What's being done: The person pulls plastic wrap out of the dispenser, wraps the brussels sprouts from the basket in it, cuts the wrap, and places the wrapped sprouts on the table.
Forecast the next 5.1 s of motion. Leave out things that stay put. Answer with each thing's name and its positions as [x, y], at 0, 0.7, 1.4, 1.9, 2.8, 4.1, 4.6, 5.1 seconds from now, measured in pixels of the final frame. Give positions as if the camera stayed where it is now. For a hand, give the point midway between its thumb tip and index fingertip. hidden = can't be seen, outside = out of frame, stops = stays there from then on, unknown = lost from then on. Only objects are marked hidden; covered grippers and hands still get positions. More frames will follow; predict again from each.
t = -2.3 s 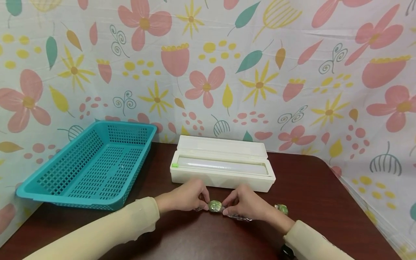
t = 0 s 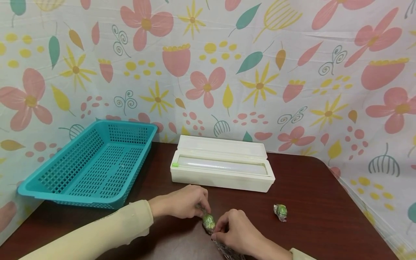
left hand: [213, 216] [216, 220] [221, 223] [221, 224] [217, 225] [220, 222] stops
right hand: [218, 238] [239, 238] [235, 259] [229, 238] [219, 207] [217, 206] [217, 208] [221, 198]

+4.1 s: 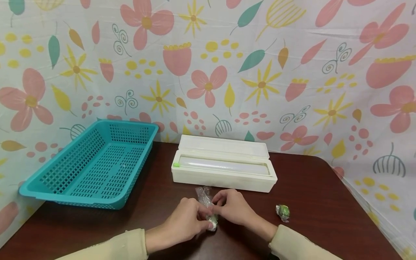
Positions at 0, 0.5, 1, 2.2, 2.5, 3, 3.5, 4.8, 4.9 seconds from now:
left hand: [221, 222] [222, 222] [222, 221] [217, 219] [217, 219] [217, 214] [220, 218] stops
right hand: [218, 206] [218, 208] [222, 198] [222, 226] [220, 227] [222, 230] [221, 233] [223, 225] [223, 225]

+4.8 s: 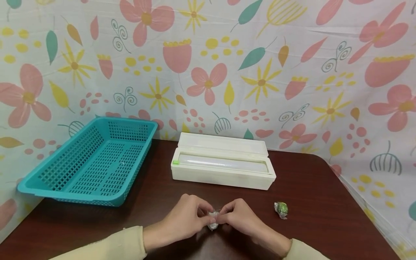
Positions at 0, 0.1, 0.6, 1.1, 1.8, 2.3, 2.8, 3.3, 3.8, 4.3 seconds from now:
left hand: [222, 216] [220, 217] [219, 217] [217, 219] [216, 219] [216, 222] [215, 223] [216, 218] [215, 216] [219, 213]
right hand: [223, 222] [223, 222] [218, 219] [217, 219] [219, 218] [220, 221] [219, 221] [219, 221] [221, 218] [224, 208]

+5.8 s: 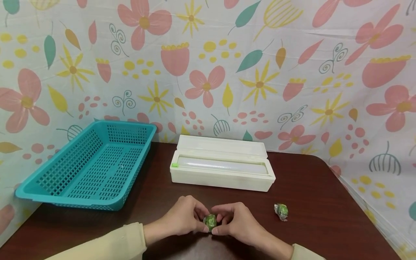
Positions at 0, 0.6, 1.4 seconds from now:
brussels sprout in clear plastic wrap: [210, 222] [213, 221] [255, 211]
left hand: [216, 225] [219, 224] [227, 217]
right hand: [219, 222] [219, 224] [263, 213]

